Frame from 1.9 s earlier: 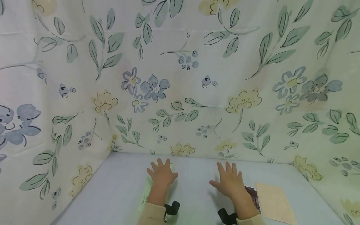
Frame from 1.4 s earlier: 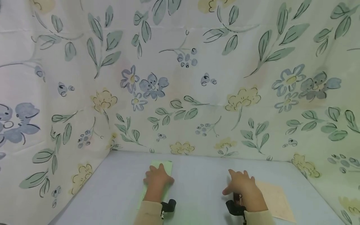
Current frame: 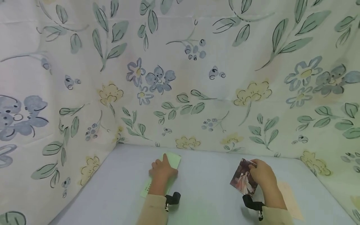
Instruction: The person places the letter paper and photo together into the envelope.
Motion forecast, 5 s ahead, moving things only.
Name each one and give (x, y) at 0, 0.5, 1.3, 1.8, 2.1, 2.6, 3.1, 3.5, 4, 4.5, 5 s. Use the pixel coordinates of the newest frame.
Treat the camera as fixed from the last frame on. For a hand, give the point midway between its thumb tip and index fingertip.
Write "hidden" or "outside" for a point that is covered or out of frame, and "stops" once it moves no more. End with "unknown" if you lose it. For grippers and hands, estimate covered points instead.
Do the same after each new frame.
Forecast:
light green envelope: (162, 175) (169, 166) (182, 160) (186, 160) (186, 161) (188, 162) (189, 162) (187, 164) (187, 165) stops
dark photo: (245, 178) (240, 163) (222, 147) (221, 151) (221, 151) (223, 152) (220, 153) (220, 154) (220, 159) (219, 162) (222, 161)
left hand: (169, 164) (180, 160) (190, 157) (195, 158) (196, 158) (197, 159) (199, 160) (198, 161) (199, 163) (199, 165) (201, 166)
right hand: (252, 166) (255, 161) (237, 153) (237, 149) (238, 149) (240, 150) (234, 153) (237, 154) (234, 158) (231, 160) (231, 159)

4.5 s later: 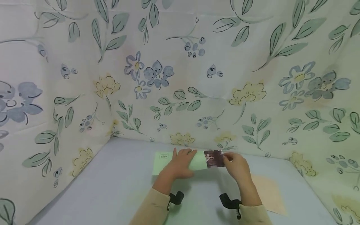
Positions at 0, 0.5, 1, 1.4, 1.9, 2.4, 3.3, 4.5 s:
left hand: (193, 162) (195, 163) (194, 161) (193, 160) (194, 159) (193, 159) (195, 158) (201, 161)
right hand: (224, 157) (224, 157) (223, 154) (220, 155) (220, 153) (217, 153) (216, 153) (218, 149)

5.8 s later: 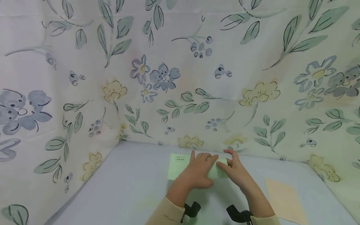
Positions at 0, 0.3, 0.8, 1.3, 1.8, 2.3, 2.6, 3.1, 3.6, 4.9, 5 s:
light green envelope: (198, 167) (199, 169) (198, 169) (198, 170) (194, 169) (188, 169) (185, 167) stops
left hand: (214, 169) (216, 171) (216, 171) (214, 171) (210, 168) (204, 167) (201, 165) stops
right hand: (220, 156) (218, 157) (218, 156) (217, 160) (223, 160) (230, 165) (235, 166) (258, 172) (264, 173) (276, 191) (276, 191)

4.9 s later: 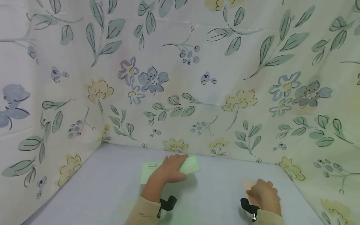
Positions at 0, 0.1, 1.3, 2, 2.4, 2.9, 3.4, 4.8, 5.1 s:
peach letter paper: (261, 199) (261, 199) (259, 198) (258, 198) (256, 194) (253, 183) (252, 180) (238, 161) (232, 160)
right hand: (253, 189) (254, 189) (254, 187) (257, 187) (258, 181) (264, 170) (264, 169) (257, 164) (251, 162)

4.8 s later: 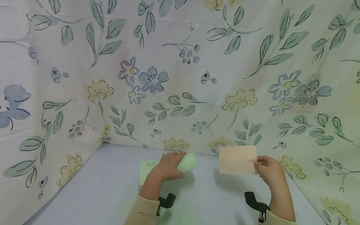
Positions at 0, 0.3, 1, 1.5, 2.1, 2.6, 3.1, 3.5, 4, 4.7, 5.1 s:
light green envelope: (168, 168) (168, 167) (171, 164) (174, 163) (178, 164) (179, 162) (182, 162) (188, 162) (187, 162) (184, 161) (184, 163)
peach letter paper: (238, 160) (233, 159) (220, 151) (217, 154) (222, 156) (222, 155) (226, 158) (232, 161) (228, 158) (217, 153) (217, 157)
left hand: (183, 165) (184, 164) (184, 163) (186, 162) (190, 163) (191, 162) (194, 163) (200, 165) (199, 165) stops
right hand: (257, 163) (251, 161) (237, 155) (234, 155) (239, 157) (239, 158) (244, 163) (247, 165) (245, 158) (227, 155) (226, 159)

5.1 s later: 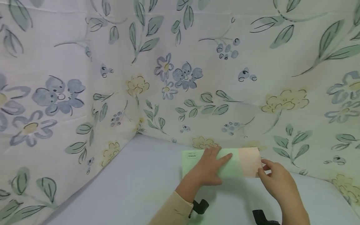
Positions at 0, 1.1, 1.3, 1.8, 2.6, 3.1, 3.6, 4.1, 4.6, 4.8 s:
light green envelope: (212, 163) (212, 160) (213, 161) (211, 159) (211, 159) (213, 159) (215, 159) (220, 162) (223, 165) (224, 166)
left hand: (226, 167) (224, 165) (225, 164) (222, 165) (224, 164) (225, 165) (227, 166) (233, 169) (238, 173) (237, 174)
right hand: (261, 166) (259, 162) (259, 161) (259, 161) (252, 159) (251, 159) (252, 157) (254, 156) (253, 160) (252, 160)

